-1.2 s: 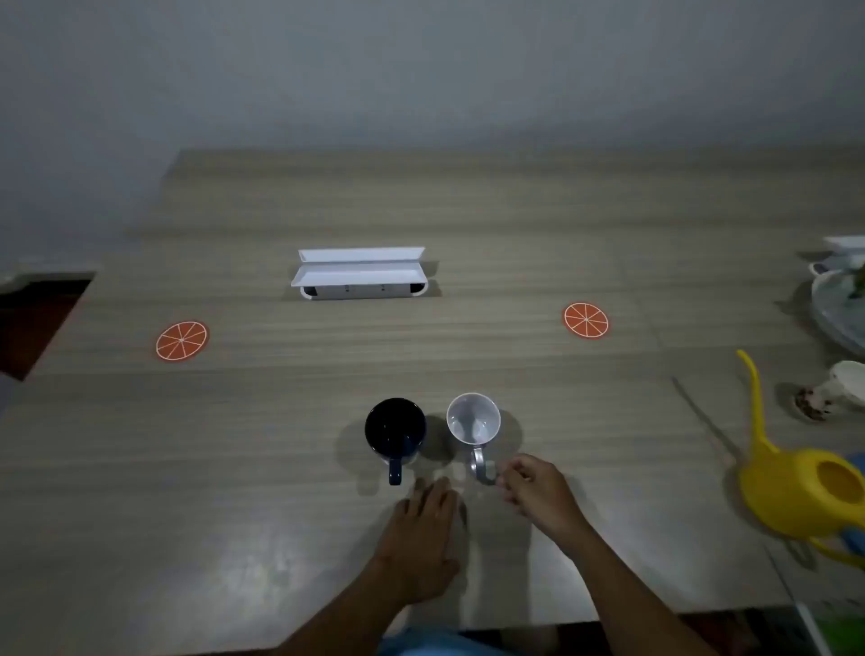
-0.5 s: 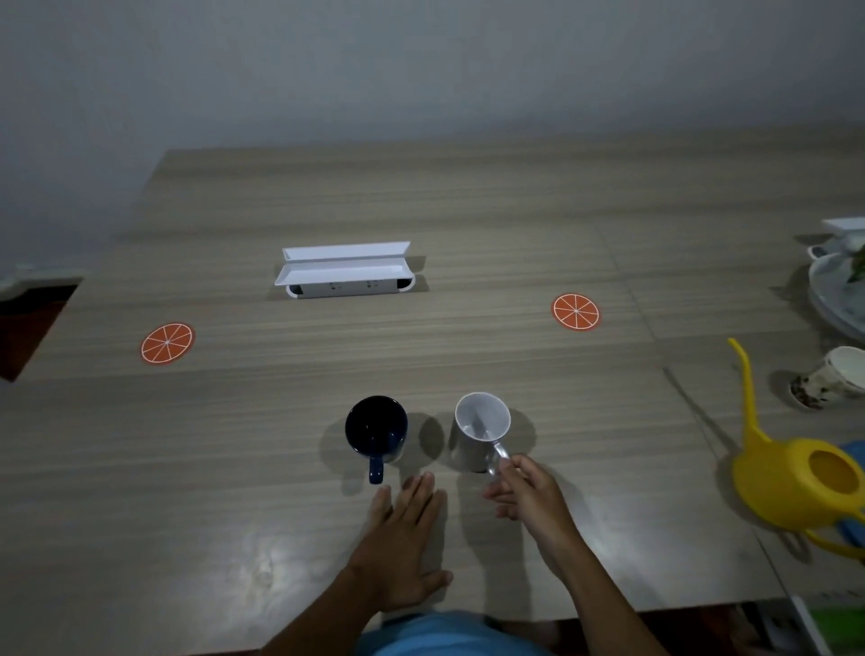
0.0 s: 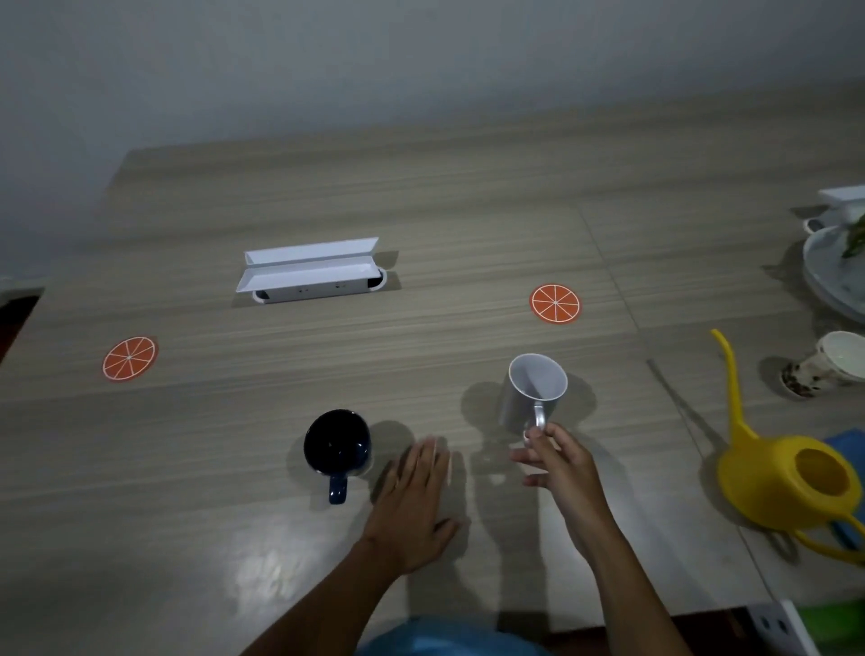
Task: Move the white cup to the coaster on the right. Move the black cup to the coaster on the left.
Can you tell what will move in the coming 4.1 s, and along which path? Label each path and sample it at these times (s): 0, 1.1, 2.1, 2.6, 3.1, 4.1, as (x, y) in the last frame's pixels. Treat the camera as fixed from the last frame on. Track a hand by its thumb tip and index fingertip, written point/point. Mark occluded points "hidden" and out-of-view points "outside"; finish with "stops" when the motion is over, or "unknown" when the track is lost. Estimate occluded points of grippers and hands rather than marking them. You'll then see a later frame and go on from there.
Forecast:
white cup: (534, 391) (570, 292) (567, 281) stops
left hand: (461, 513)/(443, 442) (525, 445)/(479, 361) (526, 441)/(479, 359) (527, 442)/(479, 360) (526, 444)/(478, 360) (367, 537)/(376, 522)
right hand: (531, 433)/(522, 437) (577, 324)/(568, 323) (570, 306)/(562, 306) (570, 308)/(562, 307) (573, 335)/(576, 317) (438, 509)/(458, 458)

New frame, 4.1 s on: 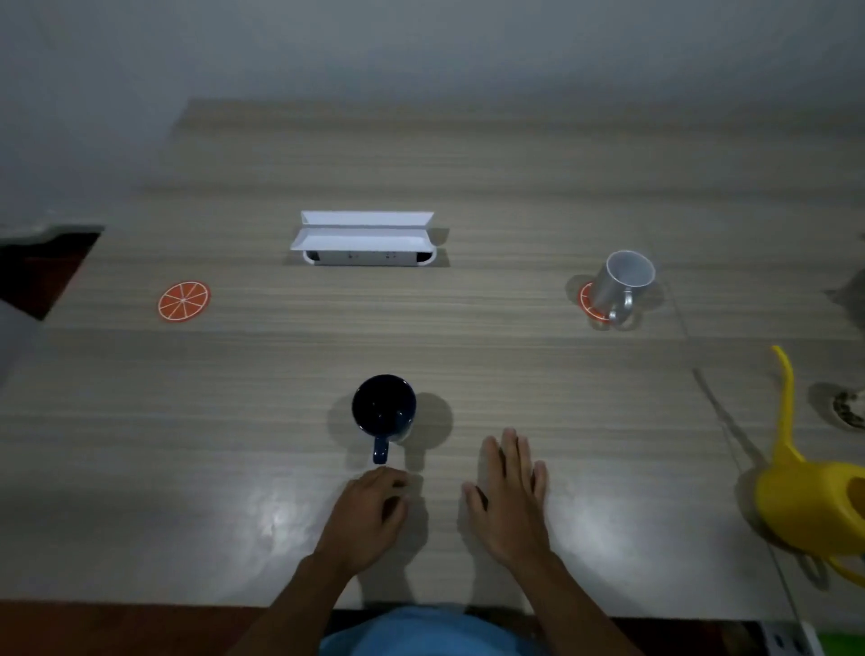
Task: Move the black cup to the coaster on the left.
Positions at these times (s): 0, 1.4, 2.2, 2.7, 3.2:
black cup: (385, 408) (365, 395) (147, 325) (154, 296) (144, 279)
left hand: (403, 498)/(411, 486) (341, 410)/(356, 434) (112, 350)/(132, 356) (125, 315)/(144, 337) (123, 299)/(132, 314)
right hand: (471, 482)/(493, 437) (407, 466)/(426, 429) (215, 416)/(253, 377) (221, 417)/(257, 380) (222, 417)/(258, 381)

